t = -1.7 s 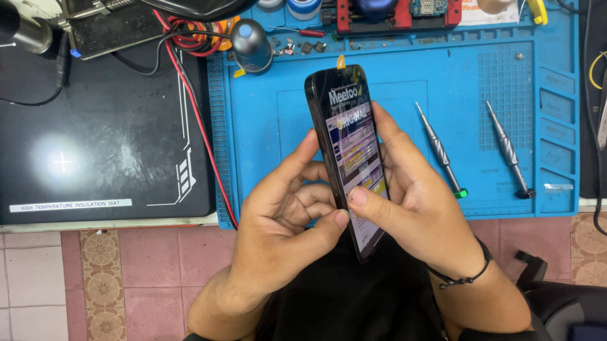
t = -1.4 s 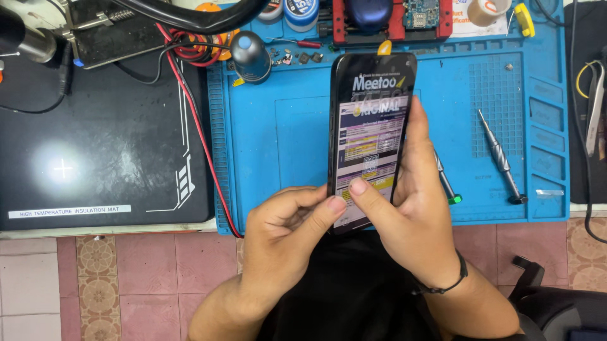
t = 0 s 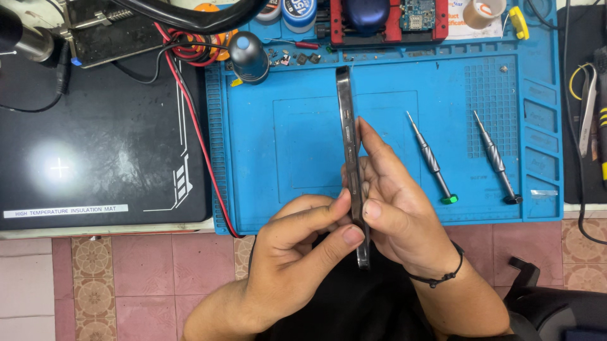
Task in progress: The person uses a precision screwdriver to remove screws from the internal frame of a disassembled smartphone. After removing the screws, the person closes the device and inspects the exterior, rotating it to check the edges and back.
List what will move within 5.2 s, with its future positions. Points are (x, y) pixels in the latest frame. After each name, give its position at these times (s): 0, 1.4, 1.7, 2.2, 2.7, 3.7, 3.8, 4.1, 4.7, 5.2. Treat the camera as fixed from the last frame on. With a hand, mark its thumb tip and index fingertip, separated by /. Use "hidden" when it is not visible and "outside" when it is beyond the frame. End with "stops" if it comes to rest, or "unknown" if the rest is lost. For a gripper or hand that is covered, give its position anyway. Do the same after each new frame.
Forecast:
black smartphone: (353, 166) (301, 161) (301, 161) (288, 157) (321, 176) (352, 201) (350, 204) (354, 203) (354, 184) (361, 165)
left hand: (353, 241)/(354, 199) (297, 160)/(282, 130) (301, 165)/(280, 129) (279, 153)/(263, 124) (349, 205)/(293, 149) (318, 199)/(323, 170) (319, 201)/(324, 178) (340, 205)/(329, 180) (308, 177)/(328, 153) (344, 181)/(346, 150)
right hand: (372, 201)/(359, 123) (334, 201)/(349, 178) (336, 204)/(351, 182) (339, 207)/(358, 188) (341, 202)/(370, 160) (374, 215)/(400, 195) (368, 215)/(398, 198) (378, 214)/(403, 194) (391, 187)/(404, 171) (413, 151)/(420, 138)

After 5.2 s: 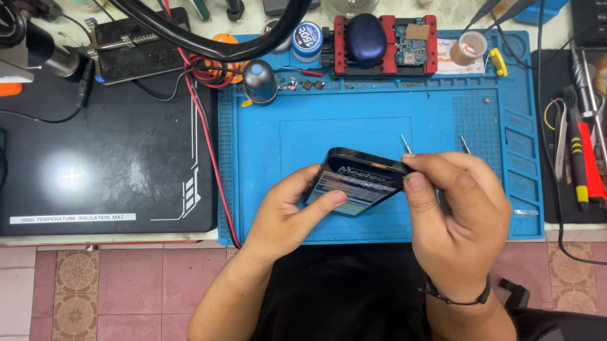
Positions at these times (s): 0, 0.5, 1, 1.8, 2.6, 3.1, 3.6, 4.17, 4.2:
black smartphone: (358, 182) (370, 203) (363, 206) (313, 176) (359, 224) (355, 225) (328, 234) (336, 144) (333, 145)
left hand: (342, 197)/(344, 168) (346, 222)/(350, 199) (342, 223)/(344, 197) (302, 185)/(331, 179) (332, 217)/(326, 182) (328, 221)/(323, 191) (318, 240)/(304, 198) (305, 200)/(324, 167) (304, 192)/(323, 160)
right hand: (407, 170)/(414, 158) (393, 215)/(414, 182) (384, 216)/(409, 192) (342, 218)/(365, 190) (353, 234)/(382, 206) (354, 236)/(382, 215) (333, 261)/(341, 232) (365, 196)/(392, 160) (365, 195)/(391, 161)

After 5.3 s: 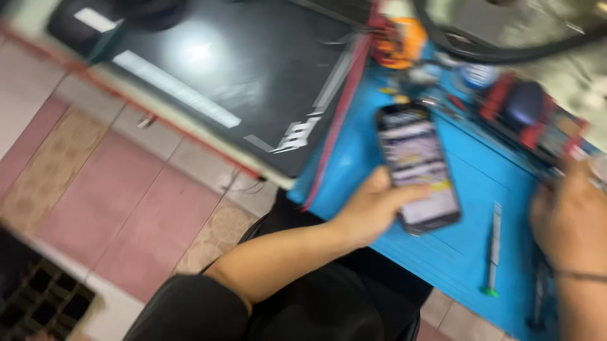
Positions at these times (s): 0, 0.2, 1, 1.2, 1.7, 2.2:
black smartphone: (418, 168) (433, 162) (385, 159) (379, 151) (384, 158) (385, 165)
left hand: (424, 190)/(429, 168) (441, 181)/(448, 160) (400, 193)/(400, 162) (401, 198)/(404, 162) (396, 185)/(402, 165) (399, 193)/(403, 173)
right hand: (547, 185)/(569, 163) (549, 182)/(572, 158) (518, 188)/(543, 153) (517, 184)/(540, 154) (440, 236)/(498, 223) (421, 230)/(488, 233)

